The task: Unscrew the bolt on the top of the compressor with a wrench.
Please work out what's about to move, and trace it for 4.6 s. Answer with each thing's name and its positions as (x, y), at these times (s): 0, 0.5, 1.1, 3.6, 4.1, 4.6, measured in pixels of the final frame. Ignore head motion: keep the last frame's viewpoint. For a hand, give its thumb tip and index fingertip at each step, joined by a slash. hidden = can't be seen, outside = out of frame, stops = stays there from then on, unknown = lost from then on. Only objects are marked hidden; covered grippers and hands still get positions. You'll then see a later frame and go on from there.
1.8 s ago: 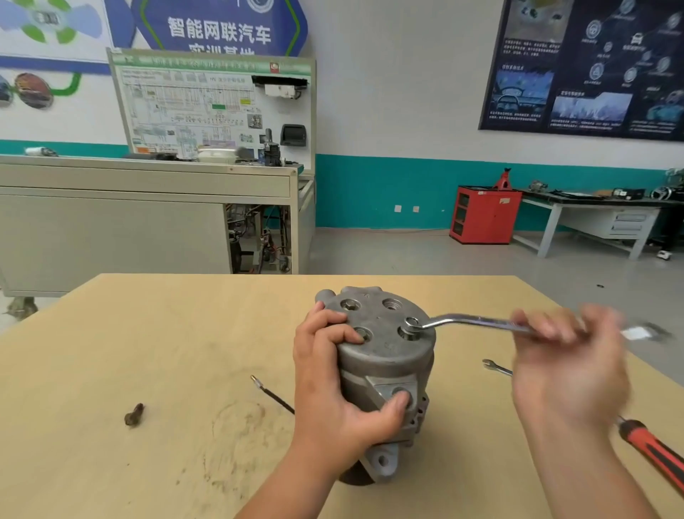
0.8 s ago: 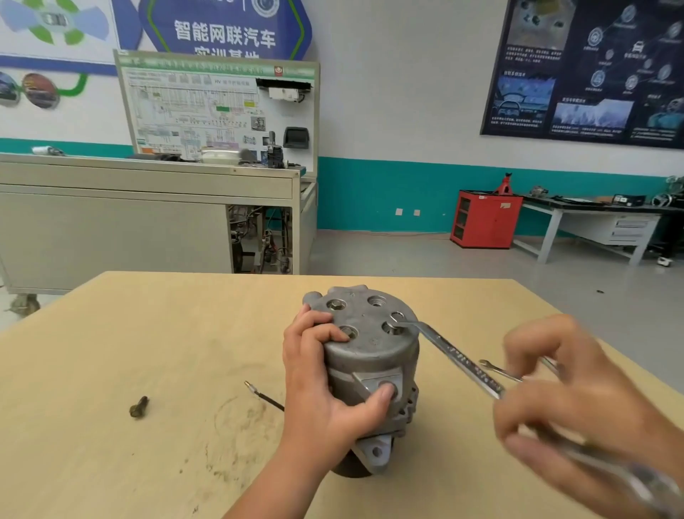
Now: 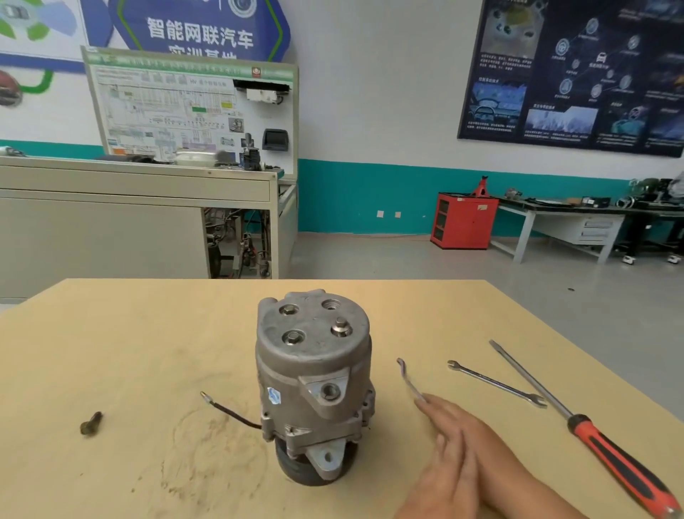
gray metal compressor: (315, 383) (331, 379) (315, 393) (315, 393) (314, 393) (324, 395)
silver offset ring wrench: (421, 412) (417, 417) (417, 417) hidden (404, 383) (428, 405)
short dark hex bolt: (341, 326) (324, 316) (291, 297) (104, 414) stops
short dark hex bolt: (292, 338) (292, 338) (292, 338) (292, 338) (292, 338) (323, 345)

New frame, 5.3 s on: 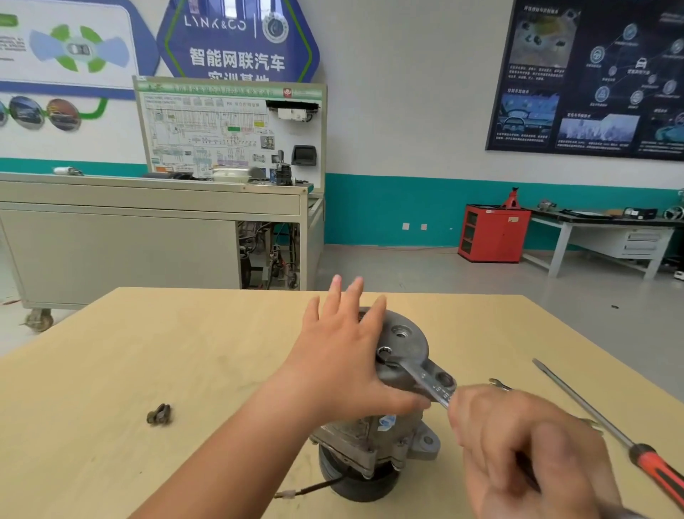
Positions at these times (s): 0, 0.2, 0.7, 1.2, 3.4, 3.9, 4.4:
silver offset ring wrench: (481, 423) (493, 407) (520, 373) (382, 298) (410, 296) (293, 351) (446, 305)
short dark hex bolt: (385, 354) (384, 355) (377, 358) (382, 356) (390, 350) (402, 350) (407, 346)
left hand: (428, 397)/(385, 293) (418, 386)/(391, 304) (412, 397)/(407, 308) (417, 384)/(388, 302) (384, 404)/(355, 313) (339, 381)/(335, 345) (395, 401)/(367, 310)
right hand: (531, 386)/(496, 457) (544, 358)/(529, 437) (573, 334)/(586, 387) (352, 266)/(364, 263) (407, 266)/(409, 282) (245, 337)/(234, 324) (453, 276)/(450, 279)

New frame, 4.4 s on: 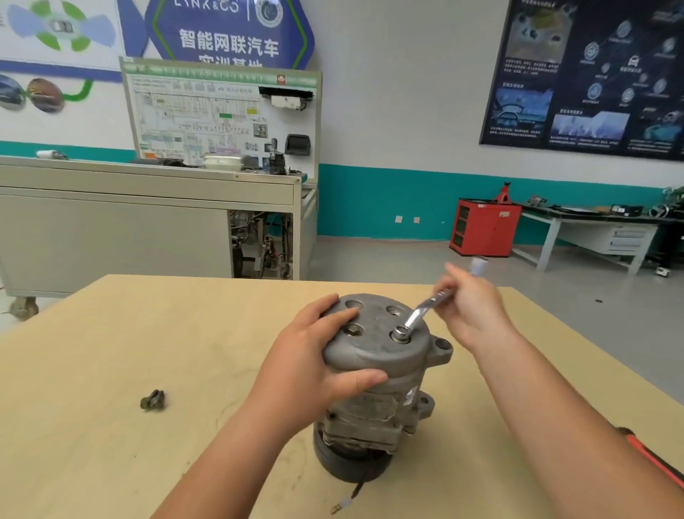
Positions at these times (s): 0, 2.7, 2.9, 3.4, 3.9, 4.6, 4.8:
gray metal compressor: (369, 387) (370, 391) (369, 389) (370, 411) (366, 390) stops
silver offset ring wrench: (441, 294) (522, 342) (416, 288) (295, 321) (459, 295) (460, 403) (512, 329)
left hand: (392, 384)/(364, 296) (385, 377)/(368, 321) (385, 377)/(367, 321) (376, 370)/(367, 325) (384, 380)/(366, 322) (377, 389)/(359, 329) (387, 383)/(367, 323)
right hand: (449, 266)/(445, 268) (562, 324)/(553, 333) (411, 255)/(408, 256) (293, 311)/(281, 318) (466, 267)/(458, 273) (414, 350)/(387, 405) (553, 295)/(534, 310)

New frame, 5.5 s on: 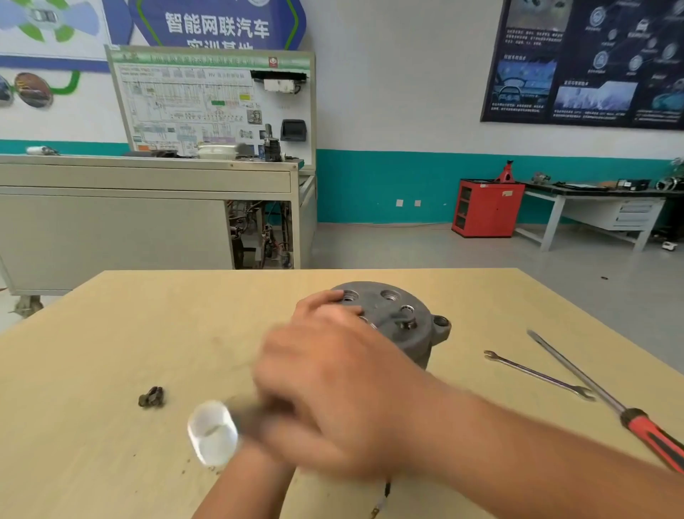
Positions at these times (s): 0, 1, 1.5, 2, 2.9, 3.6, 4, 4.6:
gray metal compressor: (395, 358) (359, 374) (359, 374) (380, 383) (368, 374) stops
silver offset ring wrench: (310, 375) (443, 395) (474, 400) (474, 400) (474, 400) (474, 400) hidden hidden
short dark hex bolt: (406, 319) (398, 317) (398, 317) (411, 280) (186, 389) (167, 397) stops

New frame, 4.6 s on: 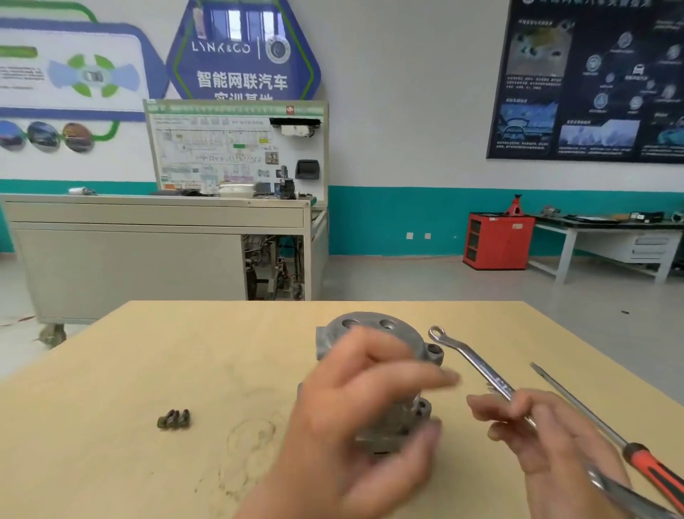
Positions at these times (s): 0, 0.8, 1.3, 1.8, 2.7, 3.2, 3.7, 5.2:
silver offset ring wrench: hidden (470, 390) (486, 376) (505, 373) (398, 303) (358, 297) hidden hidden
short dark hex bolt: (366, 349) (377, 352) hidden hidden (371, 353) (383, 354) hidden hidden

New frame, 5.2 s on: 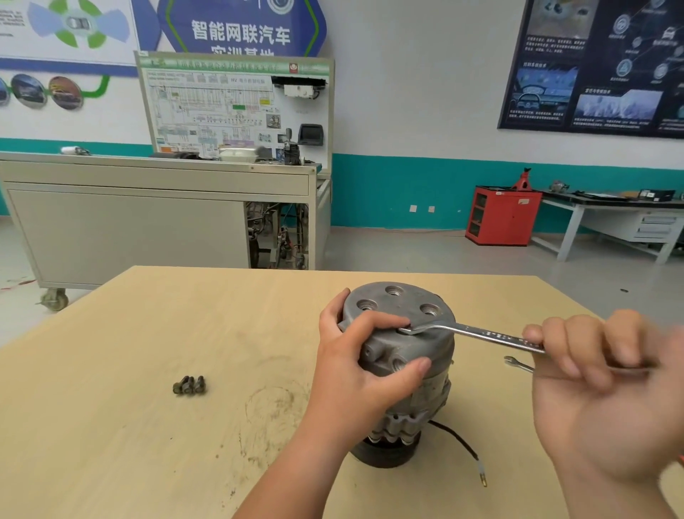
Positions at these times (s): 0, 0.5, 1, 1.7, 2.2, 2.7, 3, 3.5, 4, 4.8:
gray metal compressor: hidden (399, 378) (390, 372) (402, 363) (398, 374) stops
silver offset ring wrench: hidden (335, 279) (324, 292) (298, 320) (476, 294) (284, 335) (520, 376) (365, 273) (538, 353) (428, 412)

